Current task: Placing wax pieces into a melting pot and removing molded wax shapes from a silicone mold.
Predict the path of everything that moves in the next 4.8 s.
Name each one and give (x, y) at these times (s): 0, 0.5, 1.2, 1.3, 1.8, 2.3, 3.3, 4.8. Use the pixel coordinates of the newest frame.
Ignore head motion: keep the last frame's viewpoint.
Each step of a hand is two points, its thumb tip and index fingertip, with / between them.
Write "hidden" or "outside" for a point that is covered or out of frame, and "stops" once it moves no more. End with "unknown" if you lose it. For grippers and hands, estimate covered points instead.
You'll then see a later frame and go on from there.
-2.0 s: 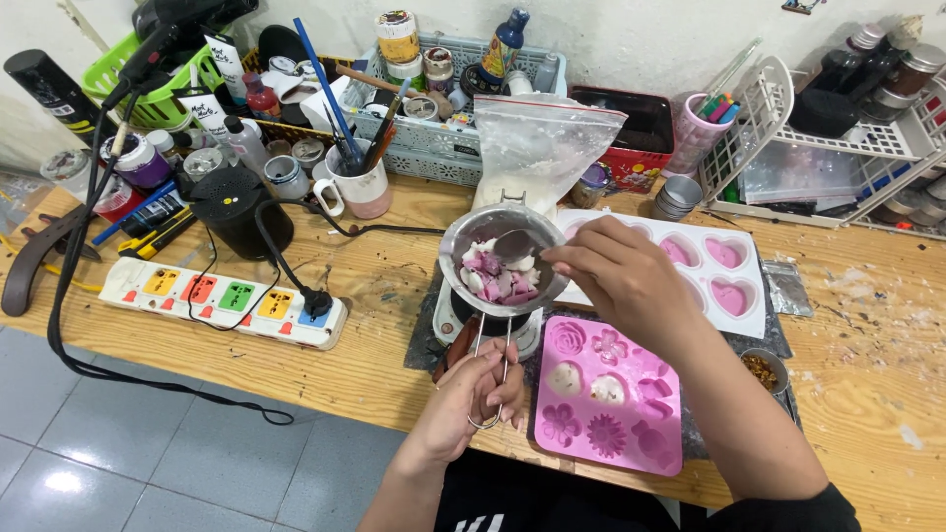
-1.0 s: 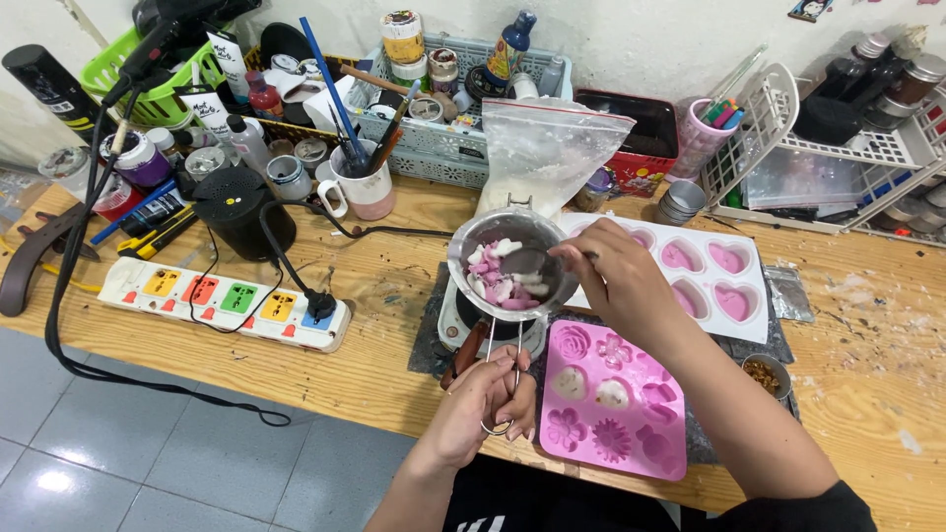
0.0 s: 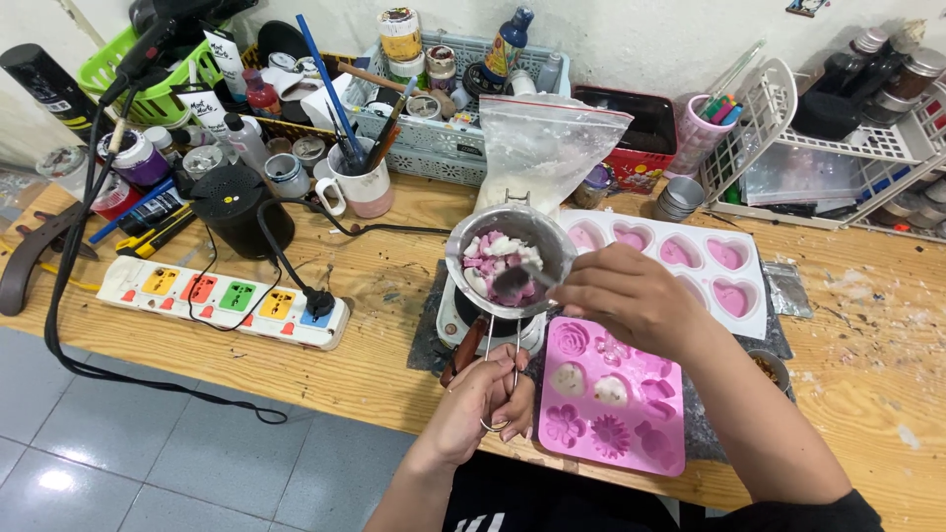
metal spoon: (537, 278) (533, 251) (539, 255) (541, 261) (546, 254) (536, 249) (533, 264) (559, 265)
right hand: (560, 310)/(552, 289) (553, 299)/(544, 276) (561, 302)/(557, 278) (568, 299)/(562, 279) (577, 299)/(567, 278) (562, 300)/(555, 278) (561, 305)/(547, 283) (567, 250)/(568, 261)

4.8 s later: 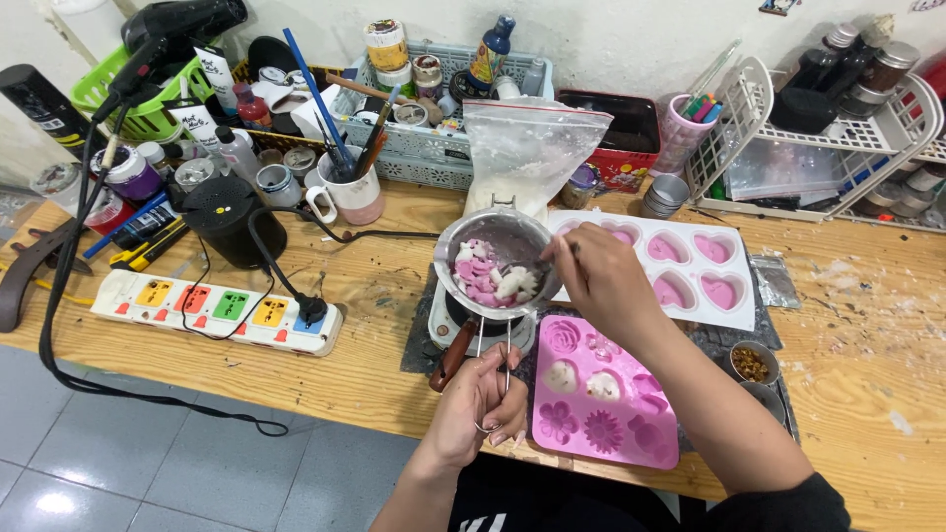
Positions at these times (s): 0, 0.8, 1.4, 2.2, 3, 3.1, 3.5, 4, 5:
metal spoon: (545, 263) (521, 275) (521, 261) (532, 265) (526, 259) (520, 267) (531, 282) (523, 260) (523, 261)
right hand: (552, 248)/(554, 258) (546, 305)/(538, 288) (543, 314)/(539, 296) (553, 298)/(548, 280) (542, 304)/(539, 286) (541, 306)/(540, 289) (555, 304)/(550, 284) (538, 296)/(535, 278) (537, 308)/(535, 286)

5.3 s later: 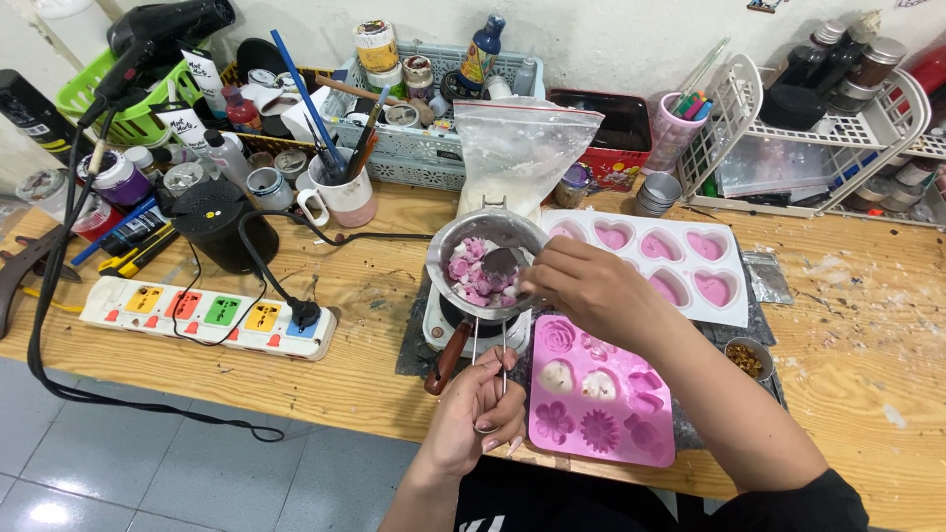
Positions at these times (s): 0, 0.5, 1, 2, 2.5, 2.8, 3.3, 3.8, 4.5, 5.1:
metal spoon: (517, 259) (538, 241) (517, 258) (528, 250) (524, 266) (516, 256) (517, 251) (497, 250) (500, 253) (539, 258)
right hand: (532, 298)/(528, 282) (576, 238)/(568, 238) (533, 296)/(526, 276) (549, 273)/(549, 265) (544, 303)/(543, 286) (534, 296)/(529, 276) (530, 296)/(525, 276) (519, 295)/(508, 271) (536, 295)/(515, 274) (558, 221)/(549, 243)

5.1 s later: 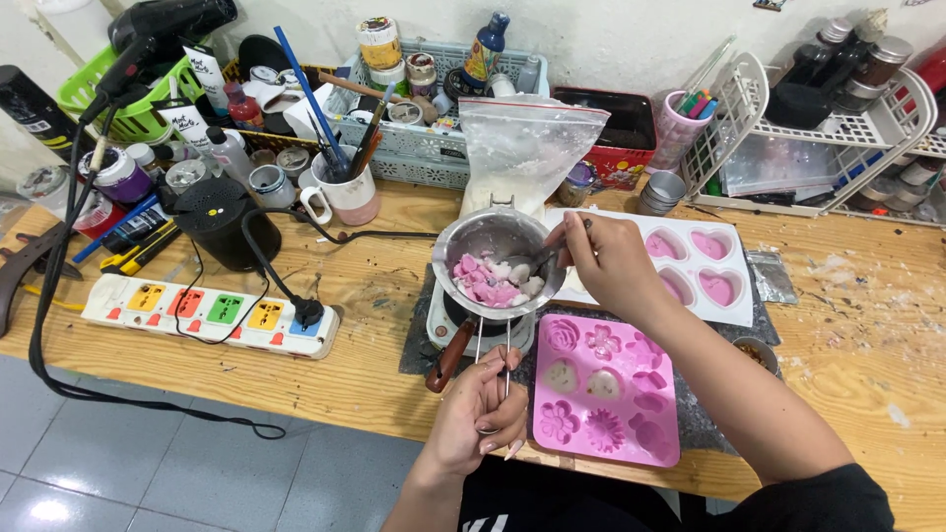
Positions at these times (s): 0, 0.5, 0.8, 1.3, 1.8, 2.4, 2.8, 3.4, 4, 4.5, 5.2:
metal spoon: (544, 257) (539, 256) (523, 268) (528, 249) (540, 258) (535, 237) (524, 261) (536, 259) (541, 259) (534, 267) (544, 263)
right hand: (564, 219)/(554, 242) (562, 248)/(554, 242) (553, 309)/(545, 290) (545, 288)/(538, 268) (559, 217)/(545, 253) (561, 237)/(555, 232) (546, 300)/(539, 281) (551, 306)/(548, 288) (552, 307)/(549, 289) (562, 320)/(556, 299) (571, 308)/(562, 293)

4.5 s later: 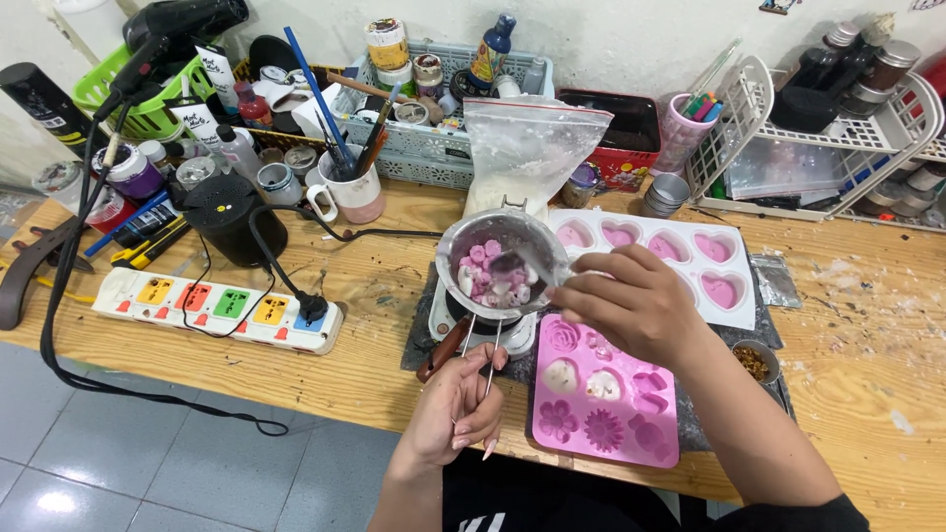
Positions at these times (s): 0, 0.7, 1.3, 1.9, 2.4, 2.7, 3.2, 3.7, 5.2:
steel melting pot with wire handle: (501, 265) (503, 264) (504, 263) (514, 257) (520, 256) (520, 255) (516, 257) (505, 259) (501, 258)
metal spoon: (532, 265) (544, 260) (567, 252) stops
metal tweezers: hidden hidden hidden (828, 381) (828, 381) (828, 395) (844, 383) (797, 315) (571, 196)
white wax piece: hidden hidden hidden hidden hidden hidden hidden (537, 267) (520, 244)
left hand: (472, 355)/(498, 369) (471, 355)/(497, 367) (470, 354)/(502, 362) (478, 354)/(513, 358) (485, 356)/(518, 357) (485, 355)/(519, 357) (480, 356)/(514, 359) (477, 360)/(511, 365) (475, 364)/(517, 350)
right hand: (558, 316)/(551, 295) (567, 305)/(558, 289) (725, 314)/(740, 280) (765, 402)/(770, 389) (814, 425)/(832, 413) (805, 418)/(825, 412) (796, 386)/(800, 371) (772, 324)/(809, 309) (562, 205)/(553, 181)

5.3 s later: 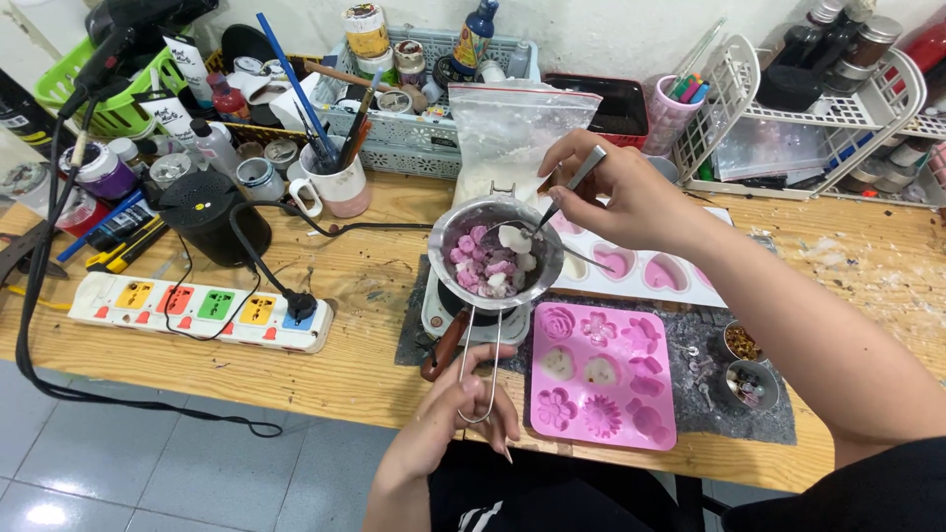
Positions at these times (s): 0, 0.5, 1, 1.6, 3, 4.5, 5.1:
metal tweezers: (569, 189) (570, 196) (587, 201) (590, 200) (789, 276) (886, 396) (842, 398)
small metal wick tab: hidden hidden (527, 245) (523, 246) (659, 298) hidden hidden
left hand: (476, 375)/(511, 357) (429, 350)/(428, 305) (485, 258)/(490, 237) (480, 247)/(486, 237) (594, 397)/(628, 342) (723, 370)/(729, 348) (706, 396)/(708, 367)
right hand: (558, 199)/(550, 174) (552, 204)/(548, 179) (560, 208)/(555, 182) (567, 205)/(563, 179) (740, 262)/(749, 239) (796, 385)/(815, 377) (758, 395)/(767, 382)

